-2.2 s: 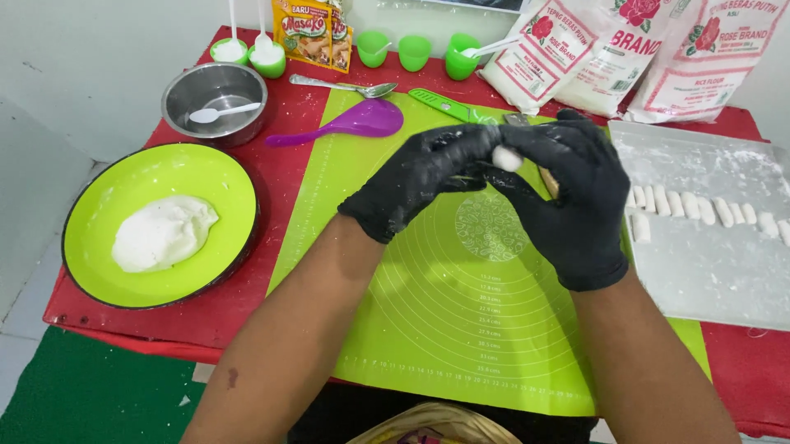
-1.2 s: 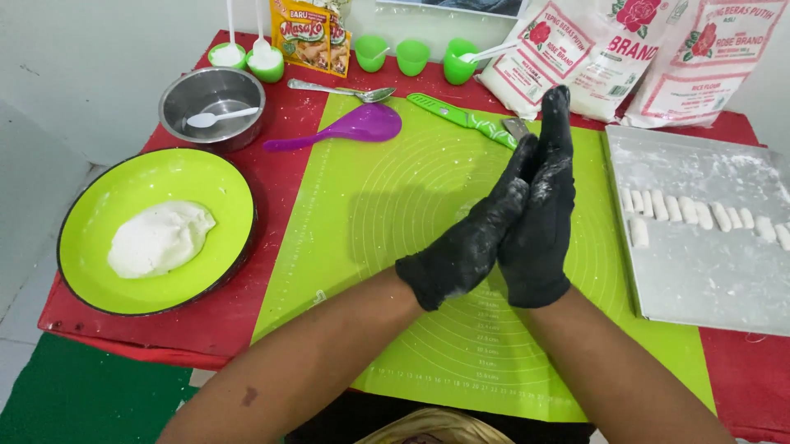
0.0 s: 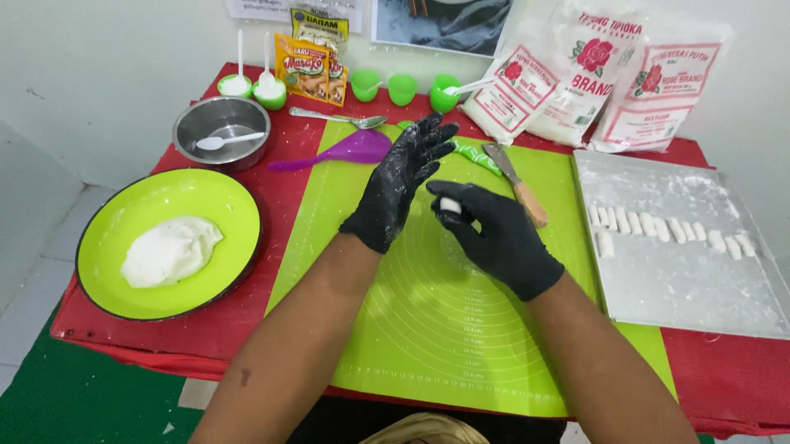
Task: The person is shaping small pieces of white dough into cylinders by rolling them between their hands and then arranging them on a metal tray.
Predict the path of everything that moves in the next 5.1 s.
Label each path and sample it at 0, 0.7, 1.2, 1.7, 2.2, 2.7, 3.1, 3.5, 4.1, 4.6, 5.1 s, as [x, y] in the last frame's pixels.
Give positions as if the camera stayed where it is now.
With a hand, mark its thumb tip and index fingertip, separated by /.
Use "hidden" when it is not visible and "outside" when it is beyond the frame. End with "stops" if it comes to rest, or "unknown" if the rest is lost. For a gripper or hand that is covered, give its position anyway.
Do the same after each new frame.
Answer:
small white dough piece: [451, 205] [452, 218] [453, 209] [458, 207] [474, 180] [478, 187] stops
left hand: [412, 132]/[438, 114] [414, 130]/[441, 118] [418, 135]/[447, 121] [421, 135]/[453, 125] [449, 157]/[469, 155] [483, 194]/[479, 176] [478, 186]/[479, 172] [481, 189]/[481, 172] [474, 179]/[480, 168] [482, 192]/[483, 167] [483, 184]/[486, 172]
right hand: [442, 210]/[430, 183] [438, 221]/[428, 198] [444, 214]/[428, 186] [447, 212]/[433, 192] [464, 191]/[465, 169] [462, 195]/[469, 167] [464, 198]/[474, 170] [467, 198]/[477, 172] [472, 192]/[485, 169] [465, 198]/[484, 172] [456, 200]/[473, 161]

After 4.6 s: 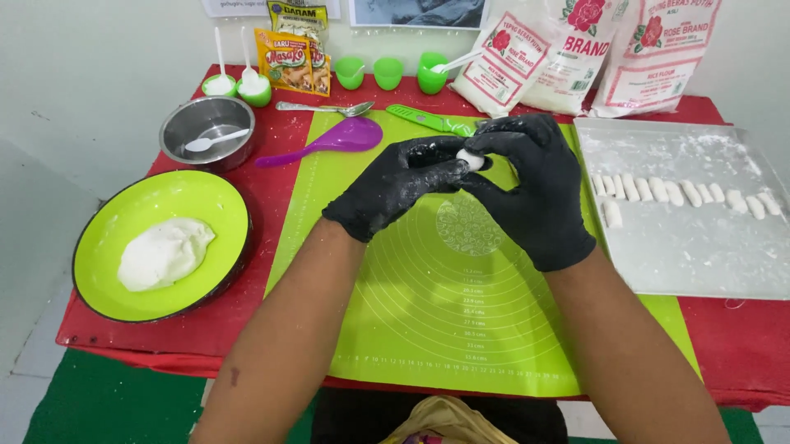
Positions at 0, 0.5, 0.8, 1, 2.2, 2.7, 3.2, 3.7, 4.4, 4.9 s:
small white dough piece: [470, 159] [469, 159] [475, 160] [487, 150] hidden [516, 190] [403, 186] [505, 192] [444, 207] [453, 233]
left hand: [473, 165]/[474, 139] [474, 156]/[477, 144] [479, 168]/[480, 150] [444, 129]/[475, 130] [358, 131]/[383, 87] [515, 200]/[516, 150] [371, 126]/[358, 80] [502, 191]/[497, 139] [336, 114]/[341, 74] [321, 61]/[350, 19]
right hand: [455, 172]/[471, 141] [446, 175]/[458, 130] [455, 167]/[465, 137] [467, 157]/[467, 129] [412, 222]/[395, 175] [581, 143]/[560, 86] [414, 244]/[405, 155] [545, 157]/[506, 128] [436, 223]/[429, 201] [455, 242]/[442, 234]

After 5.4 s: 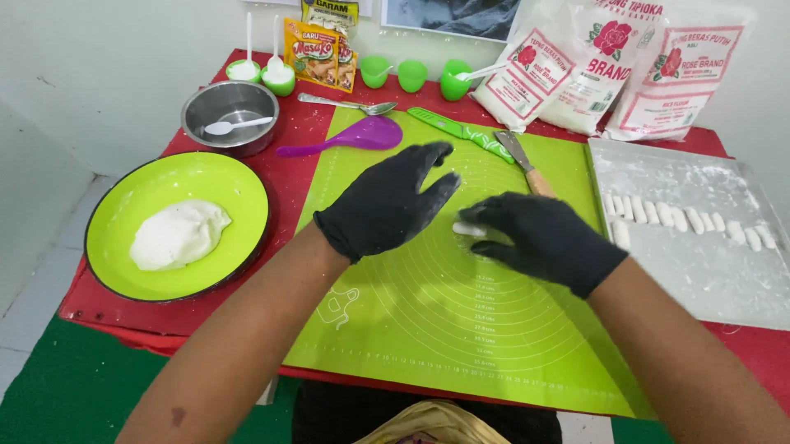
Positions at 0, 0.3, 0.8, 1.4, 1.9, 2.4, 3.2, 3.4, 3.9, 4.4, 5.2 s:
small white dough piece: [469, 229] [468, 225] [453, 219] [468, 239] [481, 253] [495, 267] [451, 211] [441, 199] [453, 232] hidden hidden
left hand: [459, 181]/[452, 145] [445, 185]/[441, 154] [423, 196]/[425, 170] [427, 199]/[426, 175] [425, 203]/[425, 177] [422, 205]/[426, 178] [399, 146]/[402, 114] [383, 139]/[385, 105] [419, 184]/[422, 147] [413, 168]/[416, 134] [413, 168]/[413, 125]
right hand: [472, 245]/[460, 219] [477, 231]/[461, 219] [474, 222]/[452, 212] [471, 241]/[464, 235] [465, 274]/[443, 223] [503, 274]/[486, 257] [408, 197]/[397, 146] [413, 126]/[397, 89] [477, 298]/[455, 238] [434, 261]/[429, 197] [447, 272]/[433, 210]

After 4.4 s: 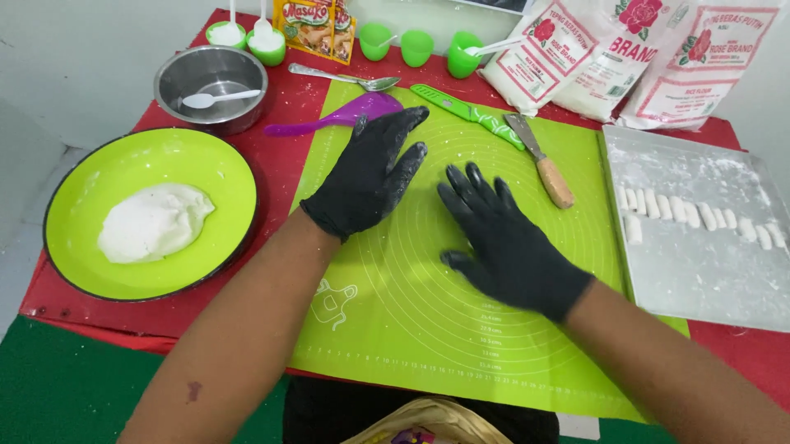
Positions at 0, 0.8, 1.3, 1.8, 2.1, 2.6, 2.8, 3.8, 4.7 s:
small white dough piece: hidden hidden [489, 252] [444, 195] [458, 210] [484, 239] [478, 244] hidden [482, 238]
left hand: [422, 151]/[426, 113] [423, 152]/[424, 103] [426, 166]/[429, 124] [384, 116]/[383, 61] [408, 132]/[409, 82] [428, 166]/[434, 128] [427, 163]/[434, 125] [424, 147]/[422, 90] [432, 167]/[439, 133]
right hand: [442, 255]/[439, 185] [456, 268]/[443, 200] [480, 290]/[480, 216] [400, 121]/[382, 67] [424, 199]/[413, 140] [539, 295]/[521, 226] [475, 284]/[473, 208] [448, 267]/[427, 197] [535, 184]/[552, 151]

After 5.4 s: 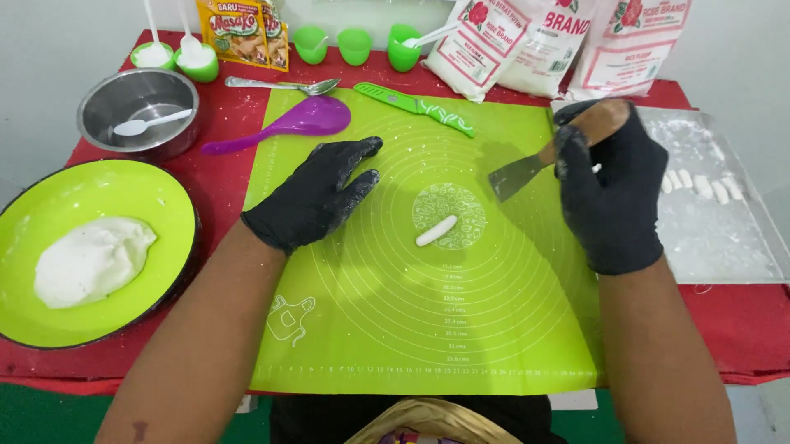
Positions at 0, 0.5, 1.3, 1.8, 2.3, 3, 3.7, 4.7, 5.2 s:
metal scraper with wooden handle: [555, 149] [522, 164] [503, 178] [502, 177] [498, 180] [497, 180] [495, 181] [490, 179] [510, 172]
left hand: [376, 172]/[380, 145] [378, 181]/[381, 149] [378, 191]/[379, 157] stops
right hand: [570, 126]/[569, 117] [527, 145]/[519, 141] [511, 159]/[503, 153] [507, 159]/[504, 153] [503, 162]/[499, 155] [500, 164]/[496, 155] [498, 164]/[493, 157] [485, 167]/[489, 164] [520, 165]/[508, 164]

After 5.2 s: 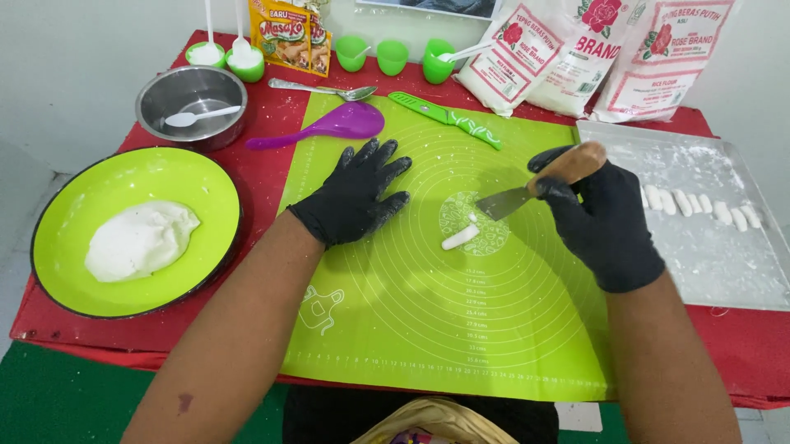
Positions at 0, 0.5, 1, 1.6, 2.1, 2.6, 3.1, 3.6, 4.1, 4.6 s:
metal scraper with wooden handle: [538, 184] [506, 211] [501, 213] [498, 214] [482, 213] [482, 203] [477, 234] [552, 175] [529, 174] [546, 159]
left hand: [403, 196]/[409, 162] [404, 197]/[408, 161] [404, 197]/[408, 161] [404, 197]/[408, 162] [405, 197]/[408, 161] [408, 194]/[410, 163] [408, 191]/[409, 162] [405, 194]/[408, 161] [404, 195]/[408, 161] [419, 206]/[433, 172]
right hand: [550, 178]/[538, 176] [511, 193]/[506, 192] [505, 196]/[500, 195] [498, 199]/[498, 194] [480, 196]/[484, 206] [487, 179]/[488, 184] [470, 242]/[474, 221] [560, 159]/[555, 159] [538, 156]/[534, 154] [569, 140]/[553, 142]

